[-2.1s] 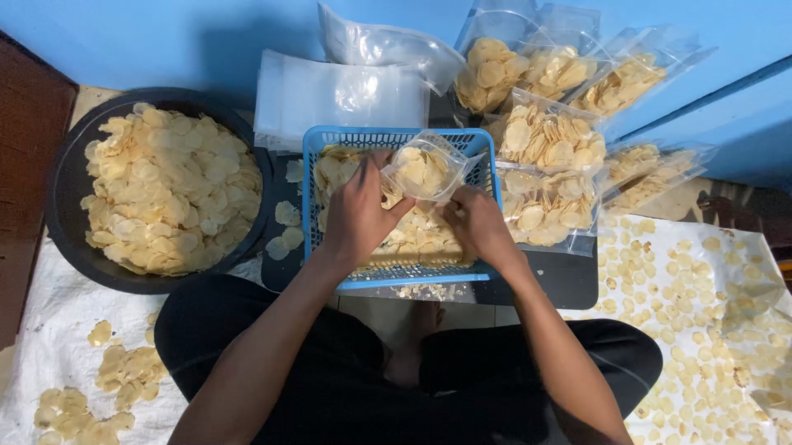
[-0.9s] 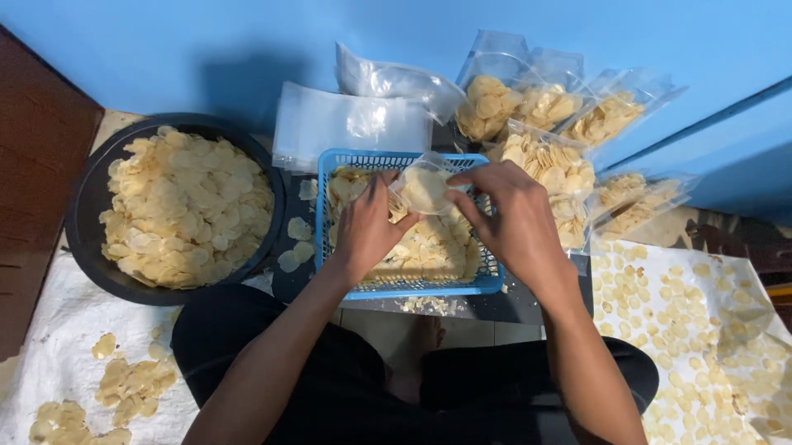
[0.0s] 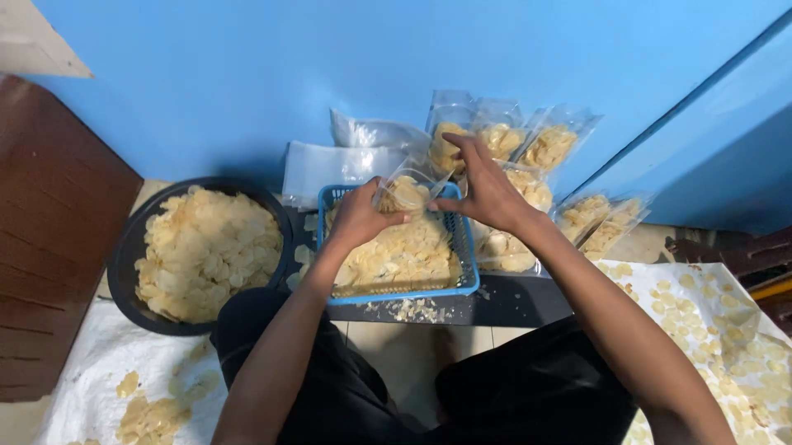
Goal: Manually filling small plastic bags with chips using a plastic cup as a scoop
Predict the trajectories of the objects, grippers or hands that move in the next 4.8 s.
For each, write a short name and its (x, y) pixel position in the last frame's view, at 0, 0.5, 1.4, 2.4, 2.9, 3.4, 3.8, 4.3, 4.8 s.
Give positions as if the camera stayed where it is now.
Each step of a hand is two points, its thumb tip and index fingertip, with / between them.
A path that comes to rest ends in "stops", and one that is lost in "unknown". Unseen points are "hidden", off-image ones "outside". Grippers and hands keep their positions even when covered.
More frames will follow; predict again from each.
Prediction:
clear plastic bag filled with chips: (406, 193) (438, 189) (404, 204) (404, 200) (409, 197) (413, 196) (414, 196) (413, 193) (420, 192)
small bunch of yellow chips: hidden hidden hidden (441, 192) (421, 176) (415, 192) hidden hidden hidden
left hand: (412, 221)/(394, 190) (432, 217)/(422, 181) (396, 228)/(391, 191) (397, 221)/(389, 190) (397, 218)/(390, 190) (406, 220)/(400, 189) (409, 220)/(403, 190) (409, 217)/(401, 189) (418, 218)/(413, 190)
right hand: (428, 210)/(443, 133) (449, 217)/(445, 192) (437, 239)/(438, 242) (451, 190)/(442, 184) (433, 176)/(429, 167) (438, 194)/(430, 188) (428, 211)/(422, 197) (428, 206)/(422, 197) (431, 206)/(432, 177)

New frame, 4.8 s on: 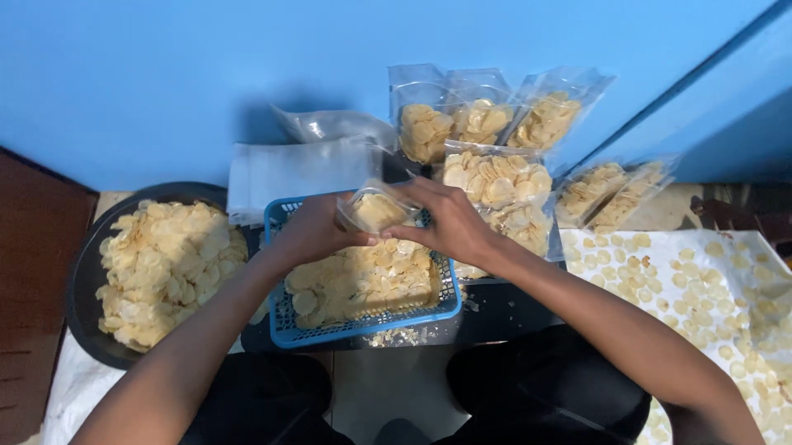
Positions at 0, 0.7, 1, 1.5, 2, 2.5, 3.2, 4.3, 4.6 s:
clear plastic bag filled with chips: (377, 210) (381, 220) (379, 223) (502, 143) (492, 159) (484, 161) (490, 160) stops
left hand: (378, 241)/(372, 203) (382, 247)/(383, 196) (381, 244)/(379, 193) (358, 201)/(350, 169) (358, 213)/(357, 190) (362, 225)/(363, 200) (351, 226)/(354, 201) (294, 198)/(286, 185) (308, 204)/(304, 189)
right hand: (389, 231)/(387, 194) (383, 252)/(392, 188) (400, 220)/(395, 220) (554, 117)/(548, 123) (545, 144)/(541, 154) (539, 147)/(541, 168) (571, 133)/(552, 150) (570, 135)/(564, 163) (568, 135)/(547, 169)

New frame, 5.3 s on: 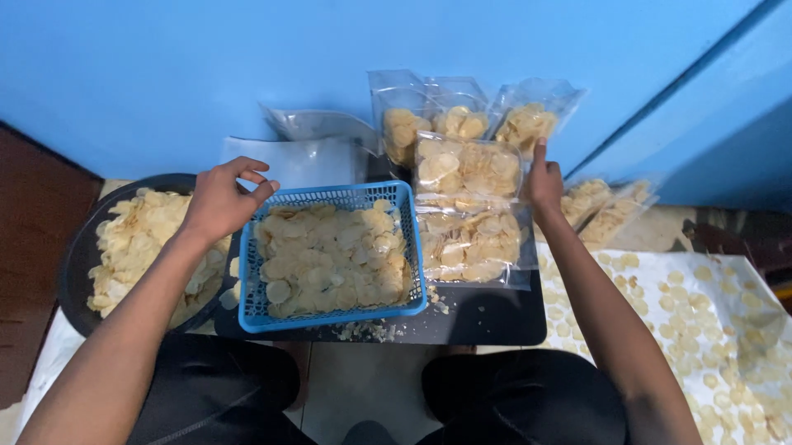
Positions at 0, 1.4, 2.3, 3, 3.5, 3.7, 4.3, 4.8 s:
clear plastic zip bag: (295, 164) (272, 163) (288, 155) (352, 151) (330, 172) (298, 142) (386, 188) (418, 210)
left hand: (269, 183)/(266, 168) (190, 167)/(190, 167) (227, 170)/(232, 160) (343, 201)/(346, 195) (309, 197)/(305, 221) (340, 197)/(335, 210) (399, 258)/(397, 263) (435, 288)/(426, 292)
right hand: (540, 138)/(535, 165) (387, 196)/(403, 189) (367, 176)/(363, 167) (353, 223)/(362, 220) (371, 188)/(369, 197) (345, 226)/(350, 212) (379, 190)/(377, 167) (375, 165)/(375, 137)

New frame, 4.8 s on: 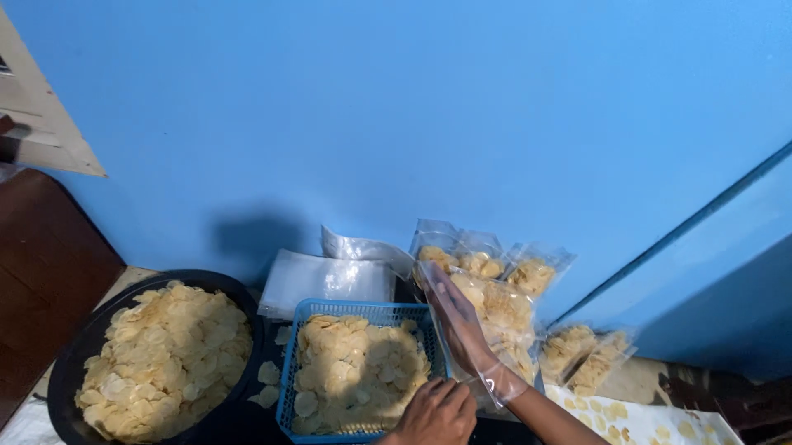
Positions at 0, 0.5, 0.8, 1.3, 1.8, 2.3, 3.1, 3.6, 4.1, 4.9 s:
clear plastic zip bag: (463, 329) (450, 324) (417, 373) (414, 346) (422, 340) (406, 310) (338, 286) (324, 278) (364, 318) (379, 337)
left hand: (473, 406)/(464, 410) (479, 409)/(468, 381) (437, 444)/(456, 339) (420, 384)/(425, 313) (430, 365)/(424, 305) (395, 343)/(385, 281) (364, 310)/(327, 249) (353, 304)/(306, 246) (373, 355)/(362, 284) (377, 380)/(367, 305)
right hand: (437, 287)/(430, 265) (435, 360)/(437, 321) (419, 396)/(416, 372) (430, 357)/(407, 335) (416, 344)/(409, 342) (426, 321)/(418, 307) (367, 394)/(367, 344) (323, 385)/(331, 344) (409, 363)/(395, 350) (410, 381)/(406, 380)

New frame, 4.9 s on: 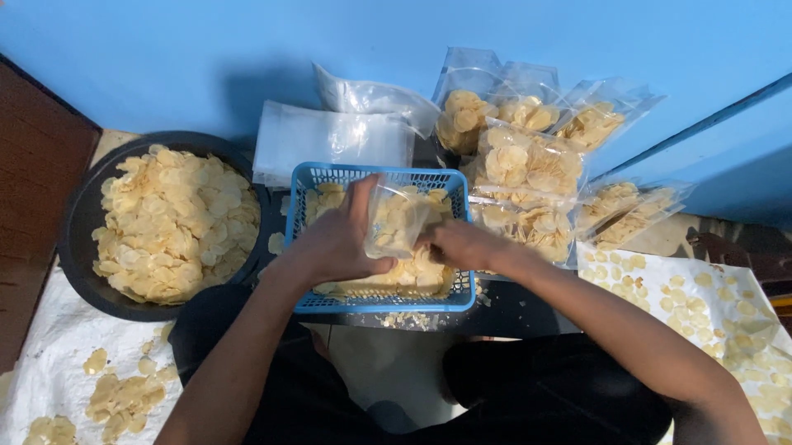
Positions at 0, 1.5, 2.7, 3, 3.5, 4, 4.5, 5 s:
clear plastic zip bag: (396, 219) (398, 215) (405, 217) (408, 217) (389, 193) (395, 201) stops
left hand: (395, 266)/(379, 180) (393, 254)/(381, 172) (395, 262)/(387, 176) (397, 261)/(392, 177) (399, 238)/(369, 156) (395, 238)/(375, 160) (391, 238)/(374, 159) (391, 243)/(373, 162)
right hand: (432, 258)/(427, 256) (425, 250)/(427, 246) (441, 202)/(441, 175) (435, 201)/(425, 176) (479, 165)/(454, 149) (442, 255)/(447, 243) (432, 262)/(434, 260) (448, 214)/(445, 205)

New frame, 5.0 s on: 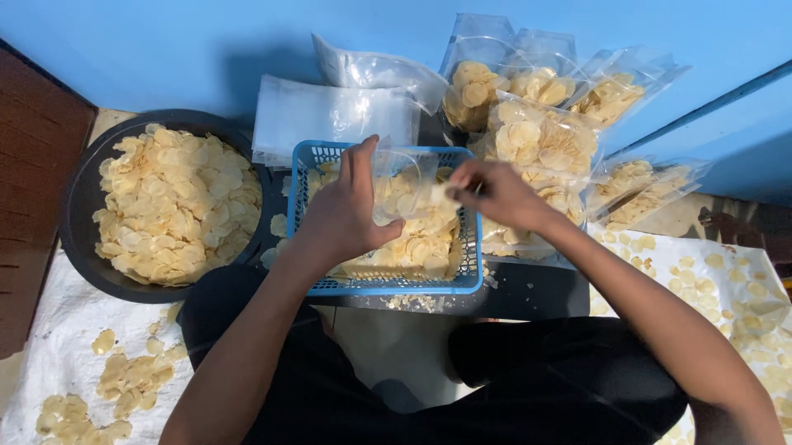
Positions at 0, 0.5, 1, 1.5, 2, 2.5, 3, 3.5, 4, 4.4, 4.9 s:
small bunch of yellow chips: hidden hidden hidden (445, 197) (475, 146) hidden hidden hidden hidden hidden hidden
small bunch of yellow chips: hidden hidden hidden hidden hidden hidden hidden hidden (454, 137) (420, 195) hidden
left hand: (396, 225)/(378, 140) (402, 227)/(380, 137) (400, 219)/(373, 130) (398, 222)/(375, 136) (401, 229)/(385, 143) (402, 229)/(386, 143) (398, 225)/(381, 141) (404, 224)/(381, 136) (401, 225)/(382, 134) (411, 210)/(389, 130) (425, 227)/(395, 135)
right hand: (456, 195)/(453, 186) (460, 150)/(454, 145) (425, 244)/(422, 236) (447, 203)/(443, 198) (475, 147)/(482, 114) (444, 175)/(441, 174) (438, 197)/(436, 194) (428, 227)/(437, 224) (469, 140)/(462, 135) (429, 198)/(424, 191) (423, 206)/(412, 202)

